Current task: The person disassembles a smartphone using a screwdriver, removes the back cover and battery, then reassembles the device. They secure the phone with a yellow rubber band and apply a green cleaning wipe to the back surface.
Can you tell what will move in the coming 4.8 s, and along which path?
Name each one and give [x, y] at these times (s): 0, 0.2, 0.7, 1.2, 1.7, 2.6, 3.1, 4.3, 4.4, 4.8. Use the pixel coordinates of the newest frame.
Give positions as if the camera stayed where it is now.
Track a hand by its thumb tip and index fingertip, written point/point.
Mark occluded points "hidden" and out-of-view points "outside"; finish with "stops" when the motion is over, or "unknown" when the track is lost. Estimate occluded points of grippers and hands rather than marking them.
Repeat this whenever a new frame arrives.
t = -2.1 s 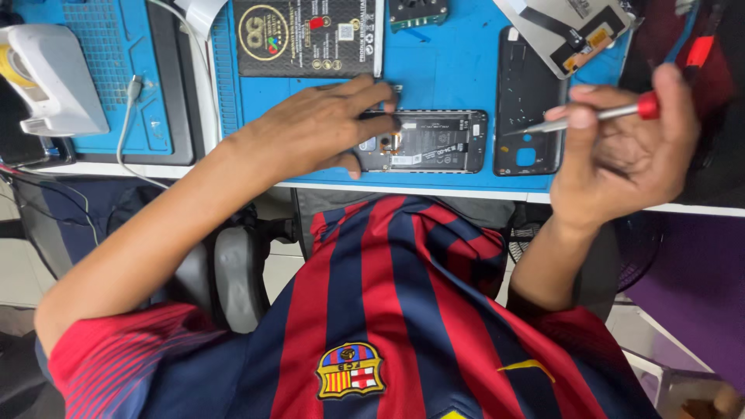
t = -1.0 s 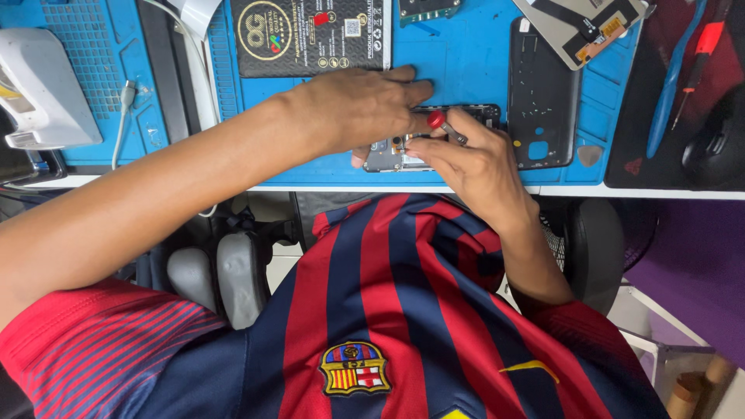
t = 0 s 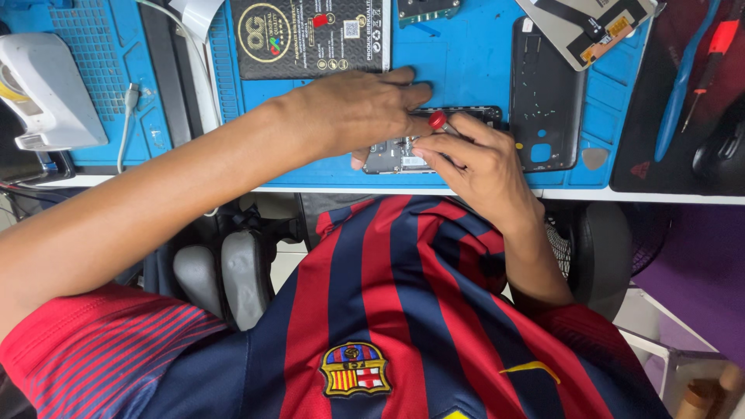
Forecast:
silver screwdriver with red cap: [448, 128] [448, 128] [448, 128] [451, 128] [453, 129] [453, 130] [458, 130] [439, 127] [437, 129] [415, 148]
left hand: [360, 150]/[427, 136] [360, 148]/[431, 135] [361, 152]/[434, 135] [365, 155]/[423, 135] [386, 134]/[404, 128] [387, 130]/[399, 121] [363, 137]/[419, 105] [364, 139]/[386, 120] [365, 139]/[390, 118] [369, 138]/[394, 123]
right hand: [423, 153]/[422, 140] [423, 152]/[422, 140] [423, 151]/[422, 139] [426, 151]/[427, 140] [429, 153]/[429, 141] [427, 160]/[428, 141] [431, 158]/[430, 138] [425, 129]/[401, 118] [419, 131]/[406, 116] [393, 152]/[385, 139]

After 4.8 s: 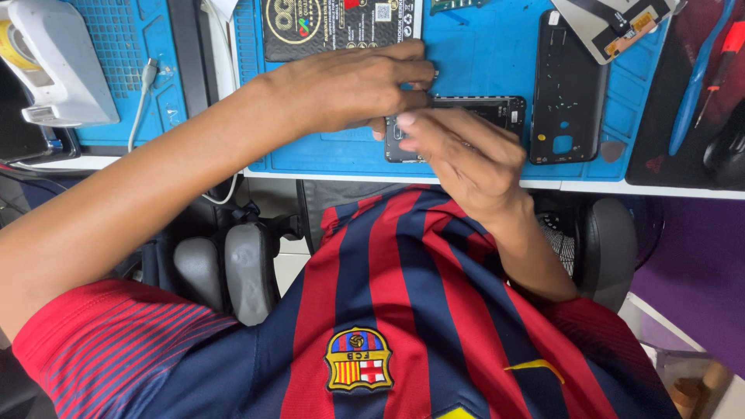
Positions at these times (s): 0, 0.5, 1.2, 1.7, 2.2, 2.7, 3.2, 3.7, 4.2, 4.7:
silver screwdriver with red cap: [436, 127] [407, 150] [424, 125] [429, 118] [637, 97] [705, 105] [468, 106] [461, 109] [457, 128] [462, 138]
small black motherboard cover plate: [398, 135] [398, 135] [398, 135] [398, 135] [398, 135] [398, 135] [404, 129] [389, 130] [361, 129] [352, 107]
left hand: [383, 124]/[410, 109] [386, 117]/[407, 107] [374, 158]/[407, 116] [390, 171]/[406, 132] [486, 132]/[479, 117] [413, 134]/[462, 82] [374, 152]/[422, 91] [379, 125]/[397, 91] [363, 116]/[370, 88] [402, 160]/[413, 138]
right hand: [412, 133]/[409, 115] [384, 152]/[381, 125] [422, 120]/[406, 97] [406, 131]/[418, 86] [613, 93]/[738, 53] [708, 97]/outside [430, 155]/[430, 117] [434, 144]/[436, 123] [436, 142]/[425, 134] [439, 144]/[432, 138]

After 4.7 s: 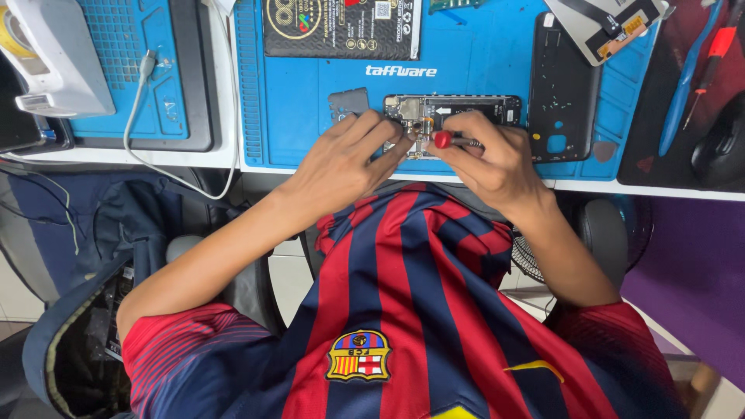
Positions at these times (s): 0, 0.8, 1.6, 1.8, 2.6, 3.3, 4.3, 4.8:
small black motherboard cover plate: [349, 108] [349, 108] [349, 108] [349, 108] [349, 108] [350, 127] [395, 134] [400, 133]
left hand: [398, 162]/[409, 140] [403, 166]/[412, 144] [402, 171]/[405, 153] [404, 171]/[406, 156] [405, 171]/[402, 155] [356, 162]/[343, 76] [394, 172]/[400, 90] [399, 173]/[407, 93]
right hand: [435, 146]/[428, 140] [445, 157]/[432, 142] [446, 155]/[446, 147] [445, 155]/[443, 147] [445, 153]/[437, 141] [433, 155]/[432, 137] [430, 143]/[431, 135] [424, 151]/[427, 144]

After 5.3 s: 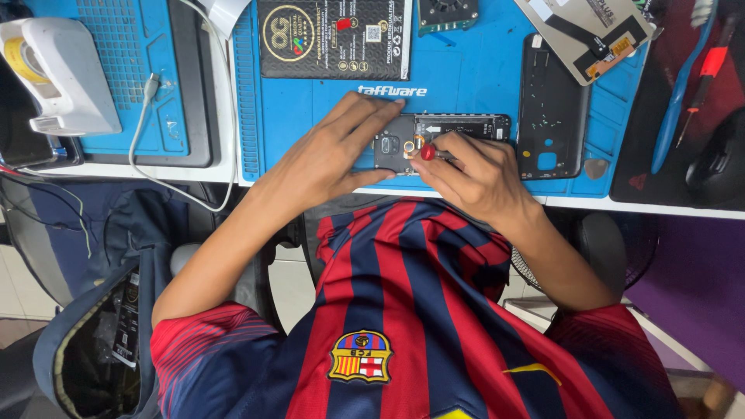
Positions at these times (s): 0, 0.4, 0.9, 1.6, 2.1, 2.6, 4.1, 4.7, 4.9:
silver screwdriver with red cap: [439, 154] [438, 153] [438, 152] [437, 152] [438, 151] [437, 152] [607, 53] [575, 91] [561, 103]
opened smartphone: [442, 144] [443, 144] [443, 144] [441, 146] [443, 146] [443, 145] [552, 65] [528, 71] [517, 62]
left hand: [390, 180]/[399, 102] [392, 183]/[405, 110] [390, 182]/[399, 125] [393, 179]/[397, 125] [400, 174]/[404, 125] [396, 176]/[395, 119] [581, 18]/outside [558, 57]/outside [526, 66]/outside
right hand: [419, 164]/[418, 157] [419, 164]/[417, 155] [418, 166]/[418, 155] [418, 165]/[417, 151] [416, 164]/[416, 150] [417, 161]/[413, 148] [587, 81]/[563, 56] [526, 109]/[545, 67] [504, 119]/[532, 69]

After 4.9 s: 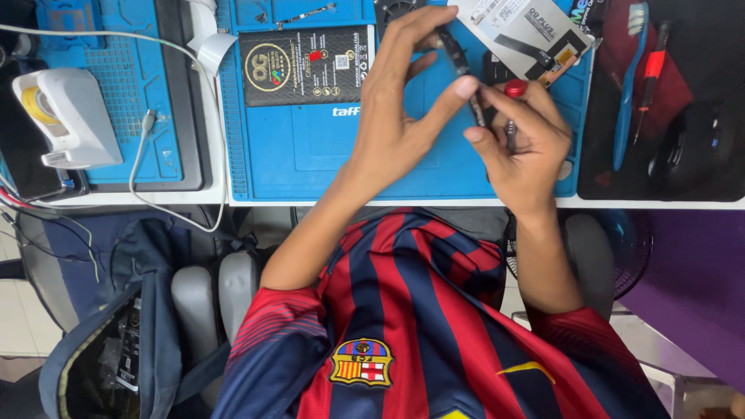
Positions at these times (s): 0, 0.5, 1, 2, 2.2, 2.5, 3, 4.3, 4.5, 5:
silver screwdriver with red cap: [512, 114] [481, 118] [451, 131] [419, 148] [419, 148] [417, 145] [417, 142] [377, 141] [371, 138] [367, 139]
opened smartphone: [466, 81] [427, 90] [414, 142] [406, 154] stops
small black motherboard cover plate: hidden [418, 49] [379, 137] [362, 153] [361, 155] [363, 155] [360, 152] [343, 158] [343, 164] [342, 165]
left hand: [470, 84]/[447, 21] [404, 108]/[417, 37] [365, 184]/[361, 78] [357, 190]/[373, 119] [363, 185]/[381, 129] [358, 187]/[377, 123] [361, 184]/[369, 122] [351, 180]/[373, 169] [356, 182]/[375, 168] [352, 175]/[373, 167]
right hand: [463, 131]/[485, 86] [429, 135]/[447, 94] [406, 159]/[416, 127] [396, 157]/[398, 147] [395, 155]/[396, 145] [394, 156]/[397, 146] [396, 155]/[397, 145] [392, 164]/[388, 153] [391, 162]/[381, 151] [386, 164]/[385, 154]

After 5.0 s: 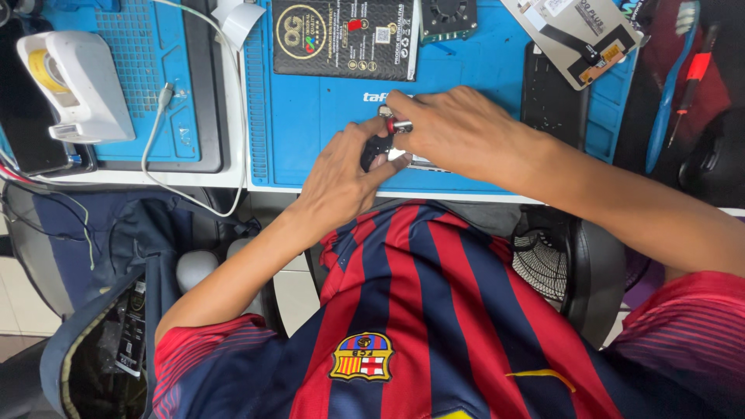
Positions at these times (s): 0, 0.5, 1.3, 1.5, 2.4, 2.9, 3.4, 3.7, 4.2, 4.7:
silver screwdriver with red cap: [402, 125] [394, 119] [388, 115] [388, 115] [433, 137] [436, 142] [436, 143] [426, 140] [426, 137] [456, 128]
small black motherboard cover plate: [375, 150] [368, 149] [369, 149] [368, 149] [371, 146] [370, 147] [367, 143] [373, 144] [380, 134] [383, 128]
left hand: [385, 162]/[408, 154] [385, 162]/[405, 153] [385, 159]/[408, 153] [385, 159]/[408, 153] [383, 163]/[406, 151] [383, 161]/[409, 150] [385, 161]/[396, 129] [388, 180]/[387, 111] [387, 171]/[385, 98] [390, 163]/[387, 99]
right hand: [420, 151]/[420, 140] [413, 147]/[408, 139] [416, 142]/[415, 137] [414, 141]/[407, 134] [427, 164]/[412, 151] [430, 162]/[421, 147] [425, 163]/[426, 149] [420, 159]/[431, 147] [418, 158]/[434, 145] [426, 157]/[435, 141]

